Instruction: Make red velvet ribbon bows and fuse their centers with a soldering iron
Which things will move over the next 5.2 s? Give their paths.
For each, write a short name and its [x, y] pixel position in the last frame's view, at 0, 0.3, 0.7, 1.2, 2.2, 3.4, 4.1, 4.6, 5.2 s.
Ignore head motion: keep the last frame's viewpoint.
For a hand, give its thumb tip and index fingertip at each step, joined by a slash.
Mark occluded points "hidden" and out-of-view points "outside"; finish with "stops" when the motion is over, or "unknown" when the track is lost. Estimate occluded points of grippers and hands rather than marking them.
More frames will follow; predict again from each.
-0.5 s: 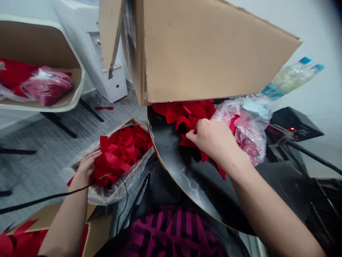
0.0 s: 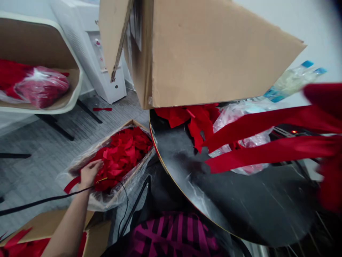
red velvet ribbon bow: [215, 161] [222, 168] [232, 179] [238, 168] stops
short red velvet strip: hidden hidden hidden [256, 138] [293, 136] [280, 139] [280, 144] [277, 147] [314, 178]

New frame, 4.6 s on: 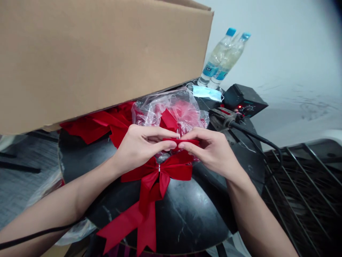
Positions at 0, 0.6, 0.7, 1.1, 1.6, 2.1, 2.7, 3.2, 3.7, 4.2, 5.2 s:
red velvet ribbon bow: [159, 172] [160, 174] [157, 175] [144, 226] [173, 219] [174, 193] [184, 162] [184, 167] [185, 164] [185, 164] [186, 169]
short red velvet strip: [179, 142] [209, 172] [218, 188] [252, 233] [209, 234] [215, 211] [242, 174] [194, 174] [191, 168] stops
left hand: [177, 144]/[178, 136] [170, 177]/[167, 166] [161, 180]/[161, 171] [156, 217]/[158, 227] [183, 244]/[181, 194] [186, 224]/[192, 145] [191, 167]/[186, 161] [192, 172]/[184, 166] [192, 164]/[181, 162] [189, 160]/[175, 161] [192, 166]/[184, 158]
right hand: [179, 144]/[179, 144] [203, 170]/[204, 174] [217, 191]/[218, 193] [246, 236]/[249, 242] [213, 245]/[214, 242] [218, 214]/[225, 220] [243, 180]/[245, 185] [193, 174]/[191, 180] [194, 173]/[190, 175] [194, 173]/[191, 172] [195, 177]/[196, 183]

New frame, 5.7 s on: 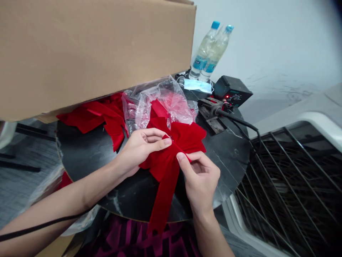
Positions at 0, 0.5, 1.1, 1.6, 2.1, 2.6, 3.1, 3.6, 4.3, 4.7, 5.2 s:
red velvet ribbon bow: [172, 148] [172, 151] [175, 150] [184, 146] [172, 168] [169, 156] [169, 154] [170, 160] [167, 167] stops
short red velvet strip: [175, 146] [175, 153] [178, 154] [187, 152] hidden hidden hidden hidden [167, 160] [167, 165] [167, 164]
left hand: [174, 147]/[167, 138] [173, 153]/[167, 143] [171, 162]/[169, 150] [173, 152]/[163, 148] [174, 164]/[171, 168] [172, 156]/[172, 148] [170, 154]/[167, 135] [173, 157]/[166, 141] [170, 168]/[166, 144] [170, 172]/[168, 146] [172, 172]/[169, 145]
right hand: [178, 154]/[181, 161] [178, 158]/[183, 164] [179, 157]/[181, 159] [188, 155]/[192, 159] [192, 192]/[177, 186] [180, 197]/[173, 199] [211, 210]/[194, 214] [196, 173]/[182, 166] [175, 166]/[169, 165] [170, 168]/[168, 165] [171, 163]/[167, 164]

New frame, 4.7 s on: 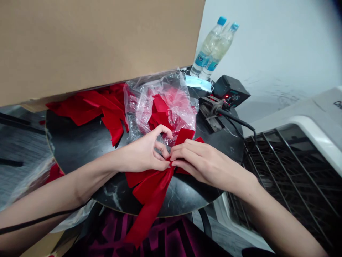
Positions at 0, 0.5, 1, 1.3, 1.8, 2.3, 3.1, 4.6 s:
red velvet ribbon bow: [170, 165] [169, 164] [170, 163] [173, 163] [175, 162] [174, 160] [177, 162] [175, 163]
short red velvet strip: [171, 161] [171, 160] [170, 159] [174, 160] [175, 159] [175, 157] [178, 160] [175, 160]
left hand: [174, 168]/[171, 142] [176, 168]/[172, 141] [178, 167]/[174, 142] [175, 166]/[176, 141] [179, 164]/[176, 138] [177, 160]/[176, 137] [181, 163]/[175, 140] [182, 168]/[178, 142]
right hand: [175, 164]/[172, 161] [176, 159]/[171, 160] [174, 158]/[169, 161] [178, 159]/[172, 161] [180, 162]/[171, 158] [184, 165]/[179, 166] [186, 170]/[181, 169] [178, 157]/[171, 158]

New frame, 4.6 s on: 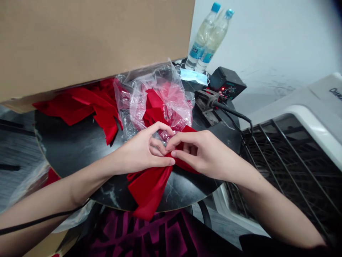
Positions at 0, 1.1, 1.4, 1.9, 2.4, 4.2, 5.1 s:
red velvet ribbon bow: [170, 158] [172, 133] [169, 130] [168, 131] [167, 127] [176, 148] [173, 145]
short red velvet strip: [170, 155] [172, 131] [169, 128] [168, 129] [167, 126] [176, 147] [172, 144]
left hand: [177, 163]/[173, 137] [174, 134]/[163, 116] [170, 130]/[159, 113] [169, 130]/[157, 114] [168, 129]/[156, 110] [173, 150]/[173, 144] [173, 143]/[175, 139]
right hand: [173, 152]/[166, 154] [182, 145]/[186, 137] [172, 145]/[171, 137] [175, 145]/[169, 137] [173, 141]/[170, 135] [217, 170]/[215, 176] [174, 144]/[176, 146]

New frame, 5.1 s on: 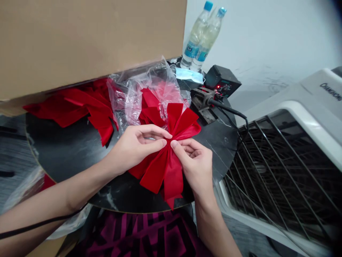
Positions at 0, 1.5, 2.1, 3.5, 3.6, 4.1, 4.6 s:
red velvet ribbon bow: [169, 143] [162, 140] stops
short red velvet strip: [169, 143] [162, 140] stops
black soldering iron: [213, 102] [230, 142] [193, 152] [193, 154] [193, 155] [188, 156] [186, 157]
left hand: [170, 141]/[171, 138] [162, 141]/[165, 137] [160, 143]/[166, 139] stops
right hand: [170, 142]/[173, 144] [220, 134]/[225, 136] [193, 152]/[197, 148] [195, 153]/[198, 151] [196, 156]/[197, 152] [187, 158]/[191, 153] [185, 158]/[188, 155]

